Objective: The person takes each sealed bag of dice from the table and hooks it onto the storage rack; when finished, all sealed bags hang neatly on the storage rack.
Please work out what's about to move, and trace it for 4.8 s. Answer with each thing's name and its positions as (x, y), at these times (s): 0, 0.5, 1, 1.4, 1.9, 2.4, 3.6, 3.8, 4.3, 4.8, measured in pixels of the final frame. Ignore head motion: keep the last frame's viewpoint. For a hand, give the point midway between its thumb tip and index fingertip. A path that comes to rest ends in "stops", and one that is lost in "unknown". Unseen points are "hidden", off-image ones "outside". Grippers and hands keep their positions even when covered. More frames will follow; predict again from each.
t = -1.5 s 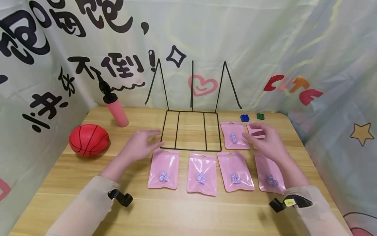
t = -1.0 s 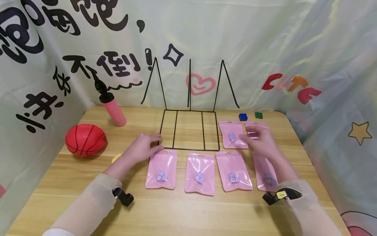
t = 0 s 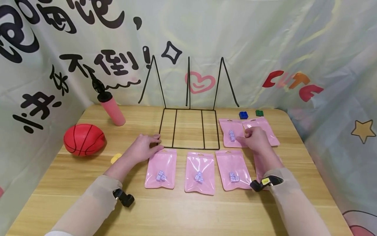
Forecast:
pink sealed bag of dice: (233, 133) (233, 133) (232, 133) (231, 133) (230, 132) (233, 127) (238, 123) (237, 126) stops
pink sealed bag of dice: (262, 132) (264, 131) (264, 129) (271, 134) stops
right hand: (245, 136) (244, 138) (244, 146) (244, 144) (244, 140) (250, 137) (253, 137) (253, 140) stops

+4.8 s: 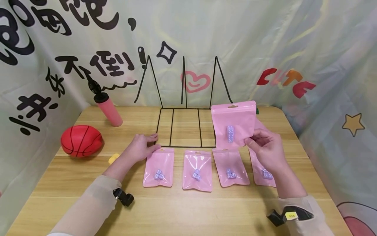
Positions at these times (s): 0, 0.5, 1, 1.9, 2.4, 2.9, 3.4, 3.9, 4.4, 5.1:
pink sealed bag of dice: (234, 125) (231, 120) (229, 117) (225, 105) (224, 101) (223, 100) stops
right hand: (248, 139) (246, 135) (242, 130) (236, 119) (235, 115) (233, 114) (238, 116) (254, 121) (271, 129) (272, 133)

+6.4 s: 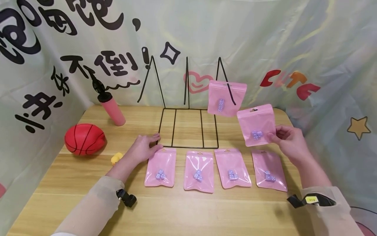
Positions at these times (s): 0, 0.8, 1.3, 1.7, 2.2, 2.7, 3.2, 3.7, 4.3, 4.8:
pink sealed bag of dice: (257, 125) (244, 126) (235, 121) (232, 117) (229, 112) (227, 110) (227, 108) stops
right hand: (272, 134) (255, 135) (245, 131) (242, 128) (239, 123) (237, 120) (235, 119) (239, 121) (248, 132) (267, 142)

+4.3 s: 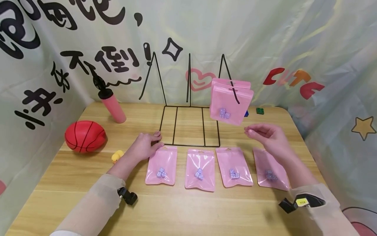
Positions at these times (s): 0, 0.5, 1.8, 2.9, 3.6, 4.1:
pink sealed bag of dice: (271, 170) (271, 170) (269, 168) (265, 161) (243, 142) (222, 132)
right hand: (250, 131) (270, 141) (286, 168) (281, 158) (262, 141) (242, 134)

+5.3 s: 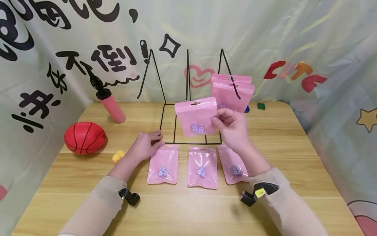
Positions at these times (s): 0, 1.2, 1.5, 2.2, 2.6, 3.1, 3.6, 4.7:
pink sealed bag of dice: (197, 117) (187, 110) (188, 107) (189, 94) (188, 90) stops
right hand: (216, 119) (205, 112) (206, 109) (205, 99) (204, 97) (207, 100) (220, 113) (253, 148)

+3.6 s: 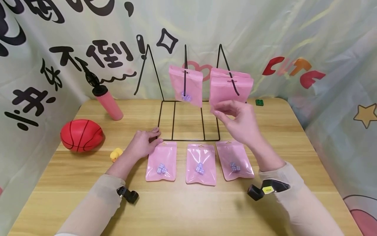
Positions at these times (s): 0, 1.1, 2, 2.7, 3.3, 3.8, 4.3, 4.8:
pink sealed bag of dice: (234, 161) (234, 161) (231, 161) (232, 149) (226, 146) (211, 140) (192, 130) (181, 116)
right hand: (218, 110) (252, 145) (247, 154) (252, 144) (245, 136) (231, 131) (215, 124) (204, 116)

